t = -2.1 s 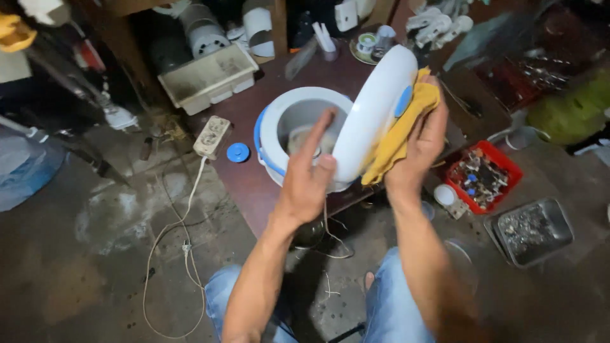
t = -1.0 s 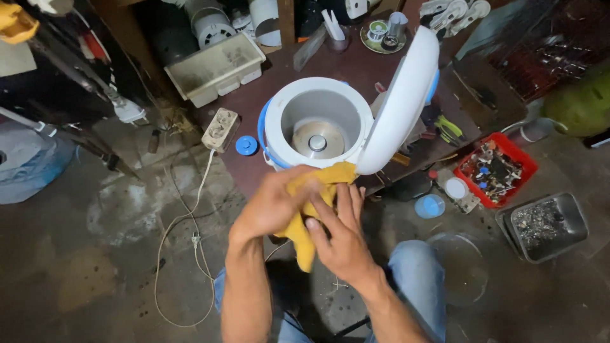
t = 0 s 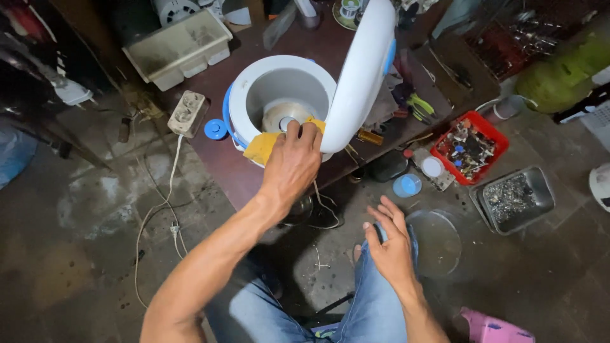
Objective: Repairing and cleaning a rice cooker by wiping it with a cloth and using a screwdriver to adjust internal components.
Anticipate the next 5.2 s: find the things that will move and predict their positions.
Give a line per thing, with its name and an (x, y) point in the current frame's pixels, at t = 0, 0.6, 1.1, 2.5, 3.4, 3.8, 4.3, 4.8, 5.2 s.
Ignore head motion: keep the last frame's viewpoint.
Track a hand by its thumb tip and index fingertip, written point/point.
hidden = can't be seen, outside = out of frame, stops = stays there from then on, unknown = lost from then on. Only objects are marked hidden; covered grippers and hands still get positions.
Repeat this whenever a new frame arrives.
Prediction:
white and blue rice cooker: (285, 108) (285, 108) (285, 108) (285, 108) (279, 109) (278, 134) stops
yellow cloth: (281, 141) (274, 139) (262, 130) (308, 207) (310, 169) (333, 146) (334, 156) stops
red-handled screwdriver: hidden hidden hidden (350, 232) (333, 168) hidden hidden hidden hidden
left hand: (306, 146)/(309, 139) (299, 155)/(309, 143) (285, 145)/(266, 147) (308, 190)/(315, 179) (303, 157)/(293, 135) (328, 167)/(315, 154) stops
right hand: (369, 226)/(366, 212) (369, 229)/(366, 218) (369, 160)/(371, 154) (331, 224)/(327, 230) (327, 163)/(337, 165) (337, 154)/(339, 151) (339, 159)/(340, 157) (344, 156)/(347, 153) (341, 161)/(345, 166)

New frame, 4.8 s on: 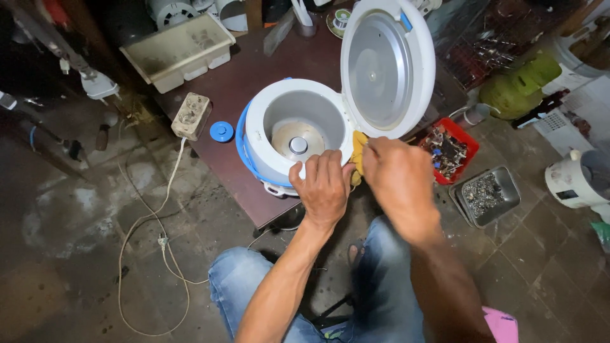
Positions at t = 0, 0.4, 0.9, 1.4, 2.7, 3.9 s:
yellow cloth: (358, 152) (356, 152) (357, 157) (359, 153) (369, 154) (382, 214)
red-handled screwdriver: hidden hidden hidden (371, 163) (387, 183) (405, 222)
left hand: (356, 163)/(339, 154) (356, 162)/(338, 153) (355, 163)/(339, 156) (355, 162)/(338, 155) (373, 173)/(345, 154) (377, 205)/(379, 209)
right hand: (368, 152)/(369, 149) (365, 156)/(369, 161) (367, 158)/(369, 159) (364, 160)/(366, 160) (374, 177)/(375, 167) (389, 218)/(390, 214)

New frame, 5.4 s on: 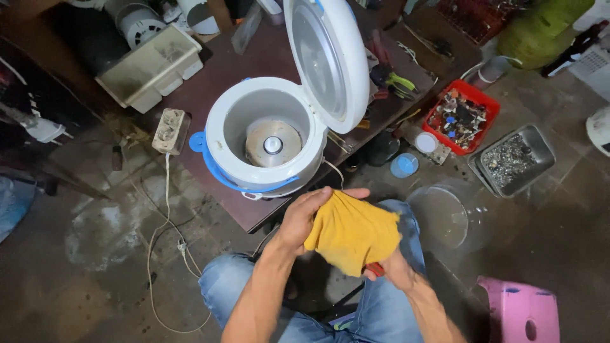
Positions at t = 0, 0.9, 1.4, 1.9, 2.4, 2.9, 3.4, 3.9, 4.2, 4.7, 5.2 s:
yellow cloth: (353, 232) (339, 219) (328, 151) (325, 142) (329, 165) (328, 178) (319, 167) (317, 154) (310, 128) (305, 154) (317, 200)
red-handled screwdriver: (376, 269) (352, 210) (337, 172) (341, 165) (345, 159) (353, 164) (345, 166) (333, 167) (320, 151) (327, 172) (347, 218)
left hand: (333, 191)/(360, 192) (327, 200)/(332, 202) (300, 177)/(290, 164) (301, 175)/(293, 161) (300, 174)/(293, 163) (302, 174)/(295, 163) (302, 174)/(294, 162) (301, 173)/(295, 162) (300, 174)/(295, 164) (296, 177)/(295, 166) (305, 222)/(318, 209)
right hand: (388, 232)/(361, 266) (345, 231)/(349, 202) (324, 160)/(329, 157) (324, 159)/(326, 159) (327, 156)/(336, 147) (331, 162)/(337, 155) (330, 154)/(331, 147) (320, 151)/(325, 145) (310, 134)/(316, 128) (313, 163)/(318, 152) (331, 215)/(333, 193)

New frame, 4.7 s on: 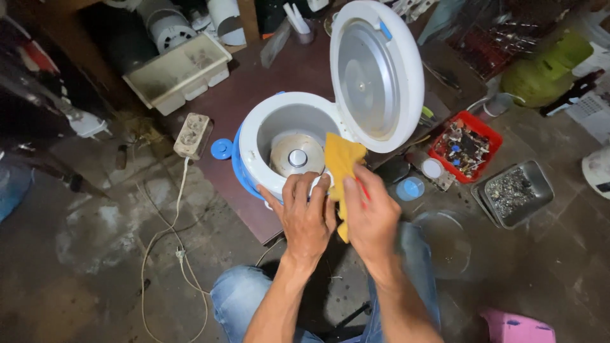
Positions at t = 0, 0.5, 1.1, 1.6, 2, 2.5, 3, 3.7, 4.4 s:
yellow cloth: (341, 170) (352, 217) (309, 189) (320, 100) (320, 96) (306, 107) stops
red-handled screwdriver: (362, 189) (377, 236) (357, 213) (401, 216) (404, 205) (344, 127) (331, 111) hidden hidden
left hand: (330, 192)/(328, 180) (348, 239)/(354, 225) (290, 183)/(291, 208) (334, 128)/(328, 99) (307, 92)/(305, 107) (310, 86)/(304, 85) (315, 90)/(300, 95) (306, 94)/(291, 98) (296, 98)/(284, 94)
right hand: (349, 179)/(354, 168) (362, 233)/(362, 211) (363, 227)/(360, 202) (409, 229)/(404, 210) (405, 213)/(399, 192) (348, 140)/(346, 128) (337, 121)/(332, 116) (329, 110)/(329, 123) (328, 105)/(330, 122)

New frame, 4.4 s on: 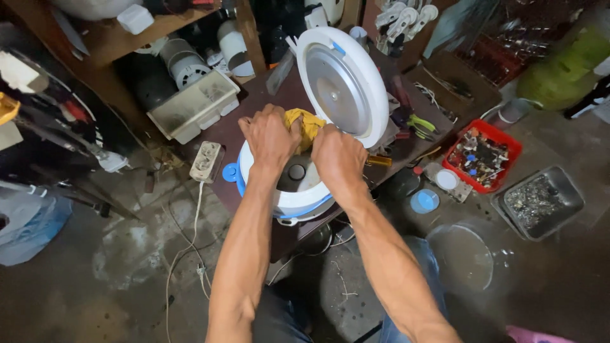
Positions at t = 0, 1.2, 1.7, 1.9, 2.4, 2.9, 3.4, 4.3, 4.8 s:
yellow cloth: (304, 129) (305, 194) (328, 165) (339, 184) (342, 187) (347, 176) (349, 187) (339, 204) (336, 197)
red-handled screwdriver: hidden (329, 172) (395, 213) (399, 211) (373, 190) (369, 173) (377, 168) (377, 197) (367, 194)
left hand: (295, 125)/(283, 122) (307, 218)/(307, 206) (325, 159)/(325, 166) (330, 159)/(329, 162) (343, 175)/(329, 182) (357, 197)/(343, 202) (363, 207)/(346, 220) (348, 228)/(335, 239) (347, 220)/(332, 234)
right hand: (321, 130)/(326, 145) (338, 178)/(330, 170) (391, 215)/(390, 199) (389, 211)/(388, 196) (372, 187)/(370, 178) (364, 168)/(360, 161) (371, 163)/(364, 165) (367, 192)/(360, 183) (355, 190)/(351, 184)

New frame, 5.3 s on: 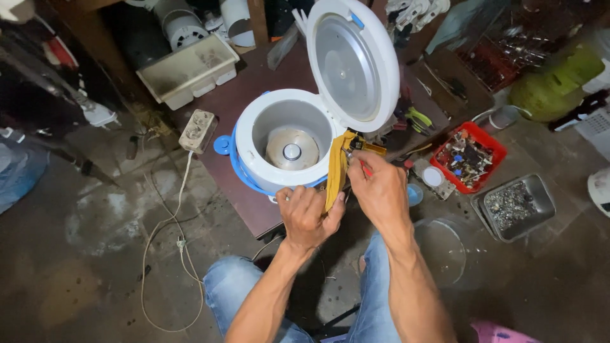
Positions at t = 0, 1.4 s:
yellow cloth: (336, 169) (285, 184)
red-handled screwdriver: (362, 167) (280, 162)
left hand: (341, 195)/(328, 204) (249, 179)/(232, 157)
right hand: (355, 161)/(351, 154) (275, 164)/(281, 167)

